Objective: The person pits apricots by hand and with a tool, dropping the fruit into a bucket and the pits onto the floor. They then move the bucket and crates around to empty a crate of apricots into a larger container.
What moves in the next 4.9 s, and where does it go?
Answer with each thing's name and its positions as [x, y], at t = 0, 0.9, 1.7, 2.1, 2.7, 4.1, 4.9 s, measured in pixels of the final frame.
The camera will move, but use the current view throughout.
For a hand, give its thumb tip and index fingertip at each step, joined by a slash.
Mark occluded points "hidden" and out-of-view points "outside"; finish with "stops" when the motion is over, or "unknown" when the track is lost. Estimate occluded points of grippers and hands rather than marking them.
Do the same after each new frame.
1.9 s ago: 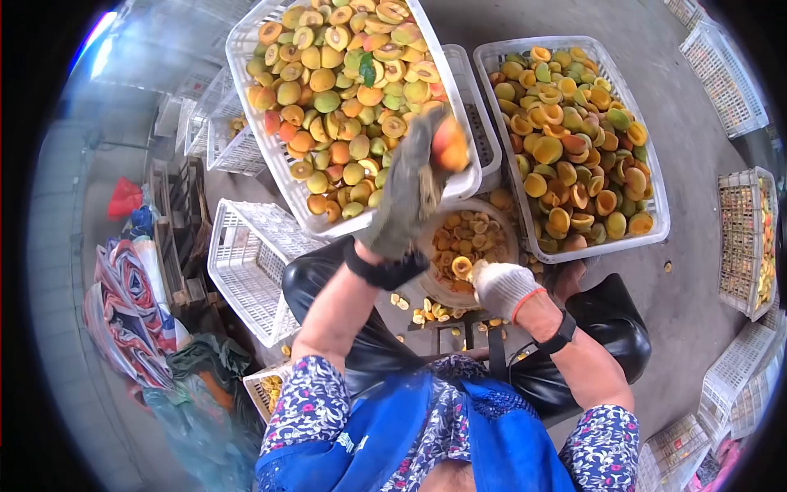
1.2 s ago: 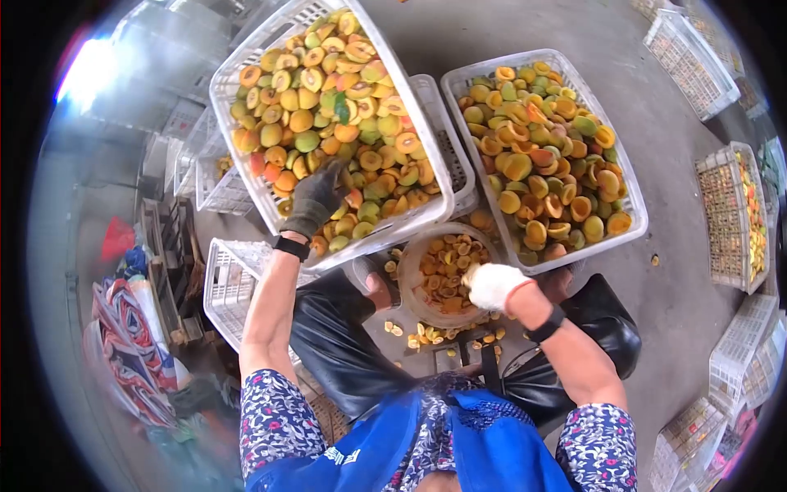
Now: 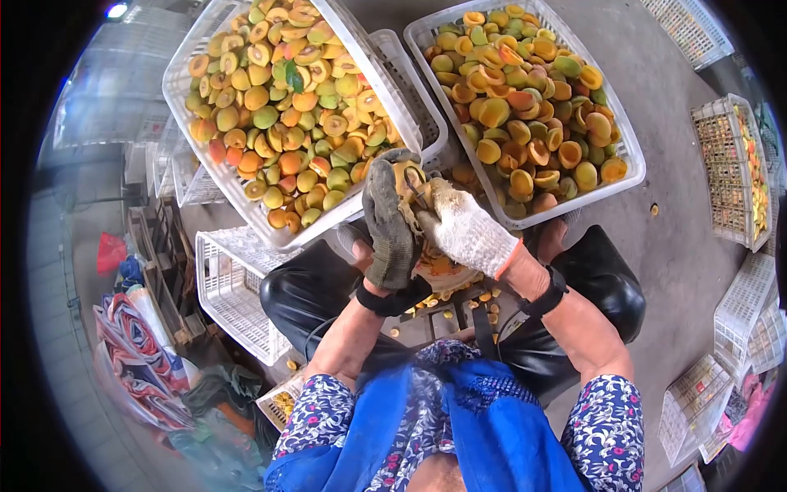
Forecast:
small metal pitting tool: [416, 197] [419, 200] [437, 269] [438, 241] hidden [406, 210] hidden
yellow apricot half: [408, 180] [406, 189] [372, 200] hidden hidden hidden hidden
orange apricot half: hidden hidden hidden hidden [320, 166] [392, 203] [359, 80]
left hand: [410, 184]/[405, 157] [401, 177]/[413, 167] [348, 165]/[383, 183] [320, 146]/[324, 131] [313, 167]/[319, 149] [361, 182]/[396, 182] [303, 114]/[336, 109]
right hand: [431, 232]/[420, 214] [429, 230]/[429, 228] [433, 283]/[427, 278] [446, 269]/[442, 263] [420, 247]/[412, 233] [418, 240]/[413, 231] [439, 258]/[442, 253]

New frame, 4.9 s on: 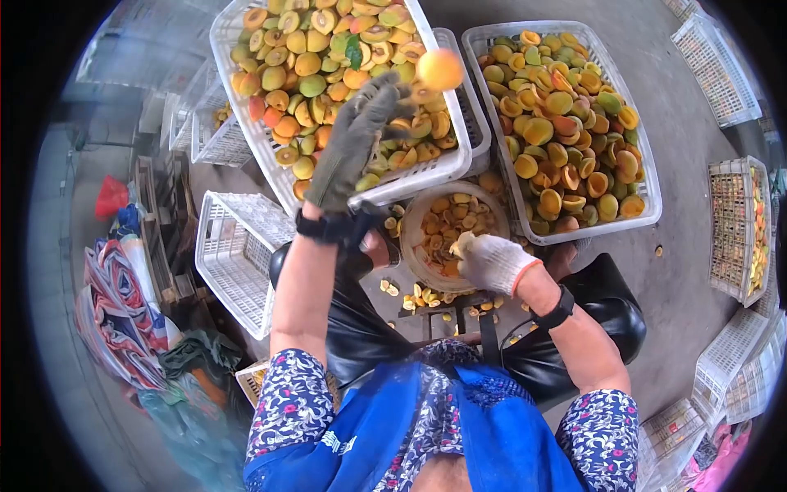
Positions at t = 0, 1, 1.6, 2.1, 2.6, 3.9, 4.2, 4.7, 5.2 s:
small metal pitting tool: hidden [455, 184] [458, 191] [455, 197] [454, 208] hidden [457, 234] [454, 189] [458, 193]
yellow-green apricot half: hidden [436, 176] [447, 182] [445, 184] [458, 191] hidden hidden hidden hidden
yellow-green apricot half: hidden hidden hidden hidden hidden hidden hidden [425, 174] [442, 178]
left hand: [378, 87]/[407, 92] [436, 196]/[430, 148] [440, 193]/[448, 161] [421, 154]/[453, 164] [445, 161]/[467, 182] [394, 151]/[386, 138] [378, 168]/[372, 148] [425, 194]/[423, 145] [449, 204]/[447, 158]
right hand: [467, 258]/[469, 254] [459, 221]/[458, 208] [452, 218]/[443, 222] [451, 219]/[443, 226] [450, 230]/[448, 219] [468, 279]/[468, 275] [462, 253]/[464, 248] [460, 226]/[458, 214] [458, 219]/[458, 219]

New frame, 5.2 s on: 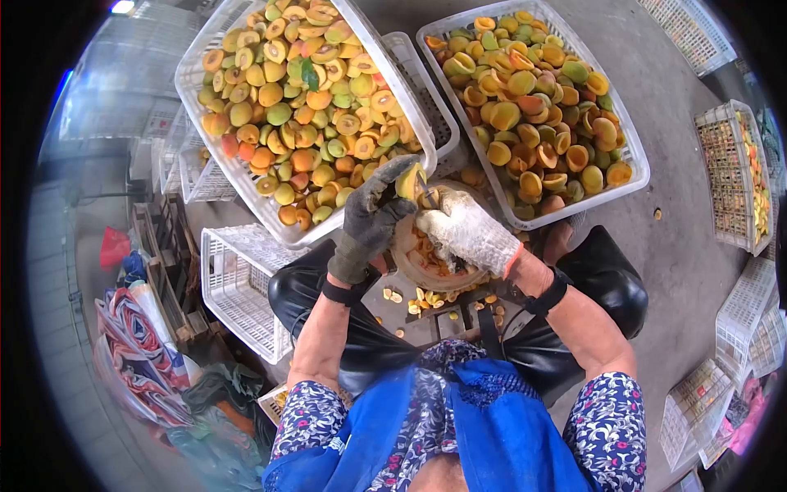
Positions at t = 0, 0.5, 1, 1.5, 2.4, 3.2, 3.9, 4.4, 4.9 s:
small metal pitting tool: [425, 194] [419, 207] [415, 235] [415, 224] [414, 208] [435, 210] [429, 236] [453, 233] [430, 230]
yellow-green apricot half: [409, 182] [411, 196] [405, 222] [436, 73] [437, 47] stops
yellow apricot half: hidden hidden hidden hidden [378, 193] [425, 198] [414, 216] [456, 49] hidden
left hand: [416, 206]/[408, 162] [386, 168]/[416, 177] [395, 186]/[424, 211] [349, 68]/[394, 59] [355, 176]/[389, 173] [413, 181]/[426, 186] [393, 171]/[422, 211] [342, 135]/[339, 129] [327, 195]/[321, 187]
right hand: [429, 219]/[431, 220] [423, 229]/[417, 230] [409, 259]/[412, 268] [453, 260]/[456, 255] [437, 238]/[428, 225] [450, 239]/[444, 227] [427, 259]/[434, 269] [469, 253]/[468, 246] [449, 252]/[435, 240]

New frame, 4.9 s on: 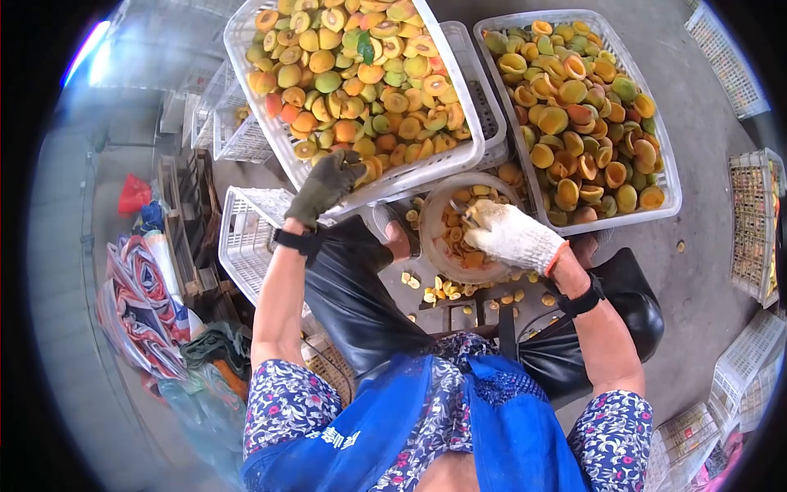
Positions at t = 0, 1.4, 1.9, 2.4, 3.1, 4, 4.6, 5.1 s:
small metal pitting tool: [467, 219] [471, 200] [484, 246] [480, 224] [473, 184] [475, 192] [475, 195] [482, 221]
yellow-green apricot half: hidden [468, 182] [419, 181] hidden hidden hidden hidden hidden
orange apricot half: hidden hidden hidden hidden [439, 162] [475, 173] [473, 183] [485, 200]
left hand: [368, 167]/[362, 159] [446, 150]/[480, 166] [392, 155]/[426, 169] [371, 170]/[372, 157] [431, 175]/[431, 139] [472, 172]/[479, 152] [455, 157]/[487, 169] [481, 179]/[498, 200]
right hand: [483, 244]/[471, 230] [476, 237]/[477, 222] [496, 267]/[493, 254] [500, 245]/[500, 234] [474, 219]/[471, 202] [485, 224]/[483, 212] [482, 221]/[484, 225] [482, 250]/[477, 253]

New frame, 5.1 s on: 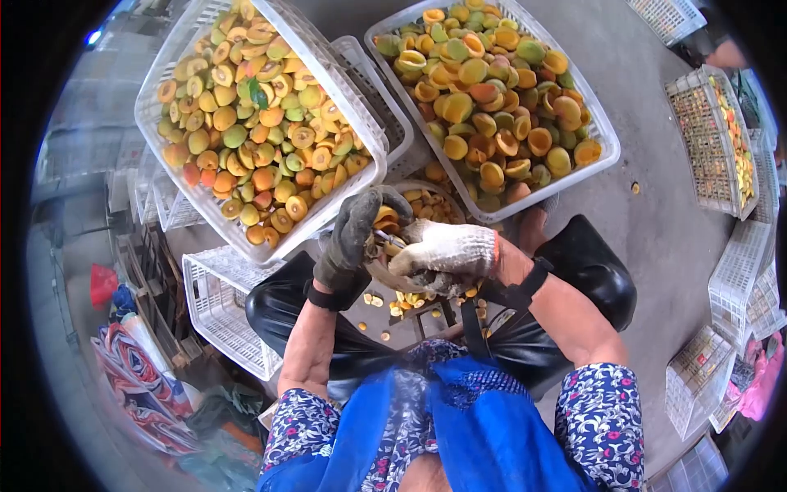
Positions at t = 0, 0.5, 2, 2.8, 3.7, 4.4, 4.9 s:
small metal pitting tool: [391, 240] [420, 232] [393, 207] hidden hidden [385, 191] [396, 168]
yellow-orange apricot half: hidden hidden hidden hidden hidden [316, 158] [371, 161]
left hand: [370, 203]/[403, 213] [289, 165]/[291, 153] [348, 176]/[383, 168] [423, 204]/[423, 198] [284, 201]/[290, 198] [280, 157]/[317, 131] [342, 151]/[373, 128]
right hand: [396, 271]/[397, 272] [433, 250]/[433, 237] [411, 237]/[401, 223] [429, 301]/[427, 298] [430, 258]/[430, 249] [399, 205]/[397, 194] [401, 200]/[405, 181]

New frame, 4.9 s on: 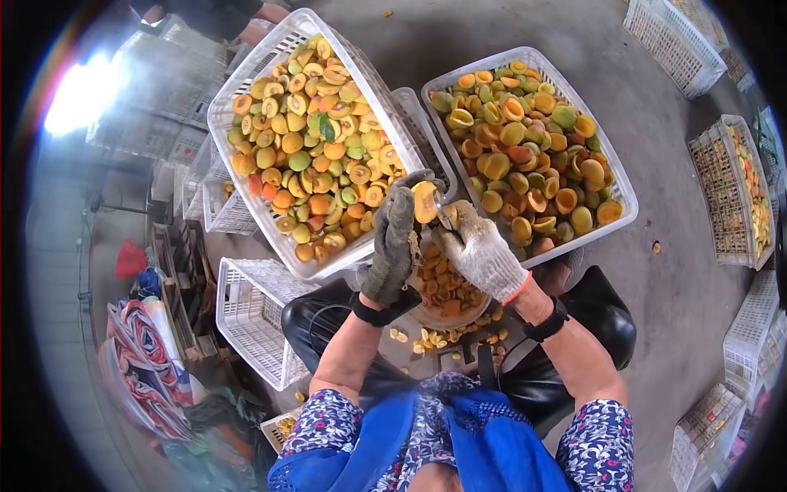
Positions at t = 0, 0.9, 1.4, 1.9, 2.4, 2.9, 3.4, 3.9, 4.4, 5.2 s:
small metal pitting tool: [441, 212] [443, 236] hidden hidden hidden hidden [430, 216] [435, 223] [436, 232] [429, 250]
yellow-orange apricot half: [424, 202] [432, 223] [421, 258] [425, 178] hidden hidden hidden hidden hidden hidden
green apricot half: hidden hidden hidden hidden hidden hidden [411, 208] [418, 210] [430, 217] [419, 236]
left hand: [403, 190]/[428, 176] [409, 195]/[443, 203] [413, 212]/[437, 250] [425, 171]/[431, 155] [312, 157]/[307, 151] [309, 157]/[304, 150] [387, 204]/[398, 189] [396, 202]/[420, 193] [411, 211]/[432, 201] [394, 204]/[431, 220]
right hand: [443, 238]/[448, 223] [446, 251]/[444, 241] [425, 286]/[426, 294] [455, 288]/[452, 282] [463, 287]/[468, 285] [457, 275]/[455, 269] [424, 236]/[430, 229] [448, 247]/[447, 234] [446, 262]/[447, 251] [435, 272]/[436, 267]

